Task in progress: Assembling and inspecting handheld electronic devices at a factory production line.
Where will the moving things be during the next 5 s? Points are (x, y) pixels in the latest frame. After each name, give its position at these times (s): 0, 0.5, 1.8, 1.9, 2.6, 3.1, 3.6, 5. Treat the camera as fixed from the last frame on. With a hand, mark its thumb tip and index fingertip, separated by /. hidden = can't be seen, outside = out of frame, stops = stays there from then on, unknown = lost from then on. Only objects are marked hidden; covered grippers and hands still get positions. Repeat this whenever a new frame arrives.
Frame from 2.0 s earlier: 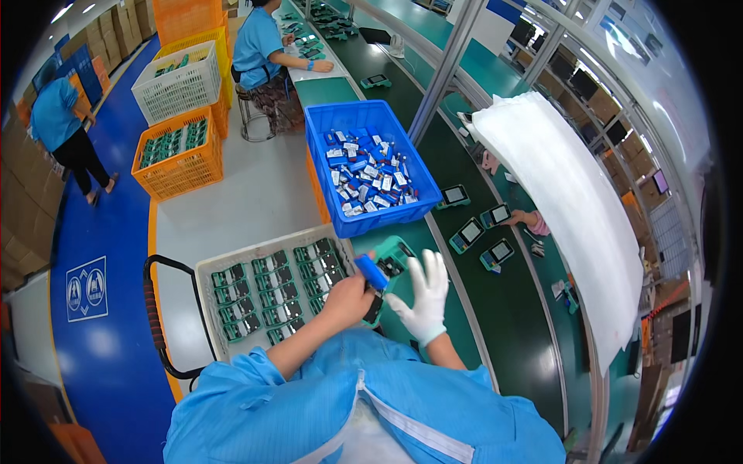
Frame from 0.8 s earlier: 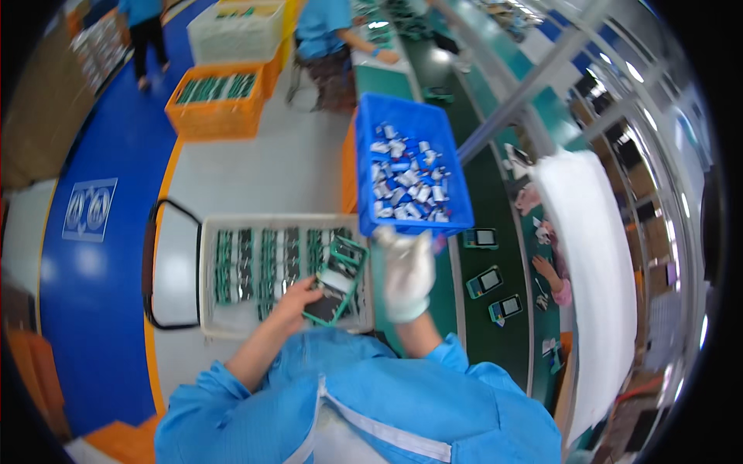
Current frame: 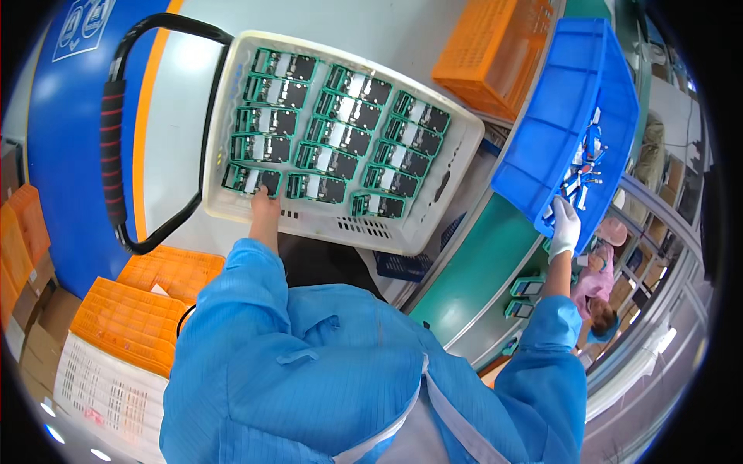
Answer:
green handheld terminal: (252, 180) (246, 175) (245, 232) (245, 238) (245, 238) (245, 238) hidden hidden
white foam sheet: (590, 386) (590, 386) (590, 386) (590, 386) (589, 389) (592, 417) (383, 200) (340, 147)
left hand: (262, 183)/(263, 179) (250, 178)/(249, 179) (192, 368)/(187, 362) (197, 353)/(194, 346) (232, 306)/(235, 296) (350, 422)/(368, 392) (155, 290)/(197, 266) (218, 152)/(219, 144)
right hand: (558, 200)/(555, 195) (562, 195)/(559, 191) (336, 330)/(331, 313) (337, 382)/(335, 374) (544, 432)/(555, 425) outside (342, 334)/(337, 328) (358, 242)/(353, 229)

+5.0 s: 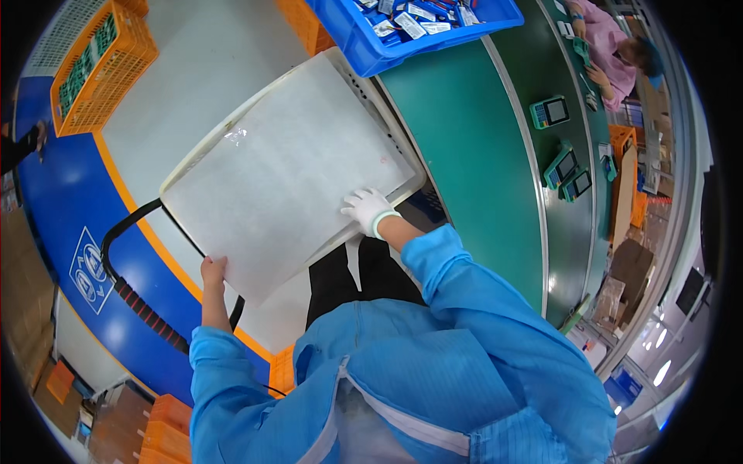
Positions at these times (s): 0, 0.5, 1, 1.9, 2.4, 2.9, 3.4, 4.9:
green handheld terminal: (576, 186) (576, 186) (588, 190) (597, 221) (575, 211) (506, 228) (286, 199) (303, 93)
blue battery pack: hidden hidden hidden (563, 195) (554, 237) (510, 237) outside hidden
left hand: (223, 255)/(222, 250) (237, 245)/(224, 243) (284, 255)/(267, 243) (518, 221)/(508, 218) (525, 239)/(559, 192) (482, 230)/(480, 208) (301, 222)/(299, 217) (346, 130)/(356, 120)
right hand: (357, 219)/(345, 214) (428, 262)/(422, 251) (569, 187)/(586, 190) (594, 220)/(583, 190) (534, 213)/(560, 181) (500, 224)/(486, 212) outside outside/(447, 3)

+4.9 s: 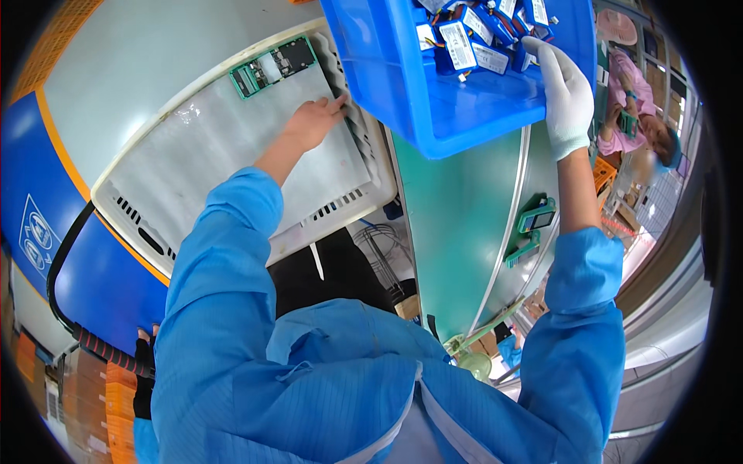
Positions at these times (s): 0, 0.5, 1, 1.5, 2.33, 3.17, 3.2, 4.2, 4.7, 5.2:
green handheld terminal: (273, 66) (273, 66) (269, 67) (251, 64) (300, 72) (288, 74) stops
green handheld terminal: (522, 248) (522, 248) (522, 248) (522, 248) (522, 248) (527, 269) (525, 266) (544, 374) (480, 339) (267, 316)
blue battery pack: hidden hidden hidden hidden hidden hidden hidden (524, 351) (546, 352) (605, 169)
left hand: (320, 120)/(334, 108) (295, 121)/(307, 113) (246, 109)/(236, 83) (231, 74)/(223, 83) (294, 73)/(294, 53) (262, 235)/(258, 228) (271, 247)/(268, 242) (507, 350)/(543, 339) (456, 307)/(462, 284) (250, 291)/(236, 272)
right hand: (545, 48)/(529, 39) (541, 46)/(527, 43) (548, 40)/(534, 50) (487, 223)/(489, 213) (452, 260)/(456, 249) (512, 255)/(527, 261) (510, 258)/(525, 264) (515, 350)/(558, 338) (541, 350)/(528, 354) (600, 193)/(569, 167)

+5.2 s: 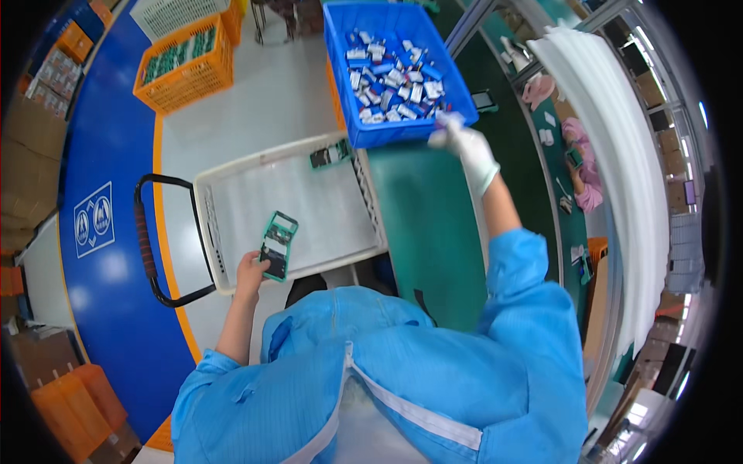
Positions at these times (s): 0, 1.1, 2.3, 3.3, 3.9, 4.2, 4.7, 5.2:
green handheld terminal: (277, 245) (339, 181) (332, 176) stops
green handheld terminal: (523, 303) (523, 303) (523, 309) (496, 273) (466, 278) (388, 242) (292, 257) (341, 220)
blue battery pack: hidden hidden (515, 302) (496, 304) (526, 307) (482, 249) (449, 93) hidden
left hand: (270, 261)/(266, 252) (320, 195)/(314, 188) (388, 267)/(385, 270) (470, 299)/(487, 261) (455, 279)/(460, 263) (368, 249)/(372, 238) (280, 265)/(278, 259) (324, 220)/(325, 216)
right hand: (450, 128)/(440, 135) (421, 349)/(420, 346) (521, 319)/(518, 306) (483, 280)/(493, 260) (517, 285)/(502, 264) (485, 257)/(467, 267) (451, 126)/(461, 119) (445, 257)/(451, 243)

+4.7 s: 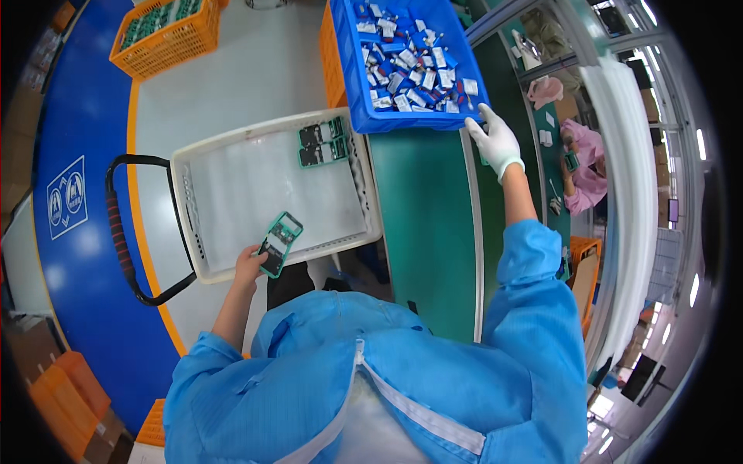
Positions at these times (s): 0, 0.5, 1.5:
green handheld terminal: (277, 244) (327, 200) (313, 172)
left hand: (265, 253)/(262, 245) (309, 200)/(309, 194) (328, 192)/(329, 185)
right hand: (467, 123)/(475, 115) (437, 250)/(444, 236) (431, 240)/(436, 229)

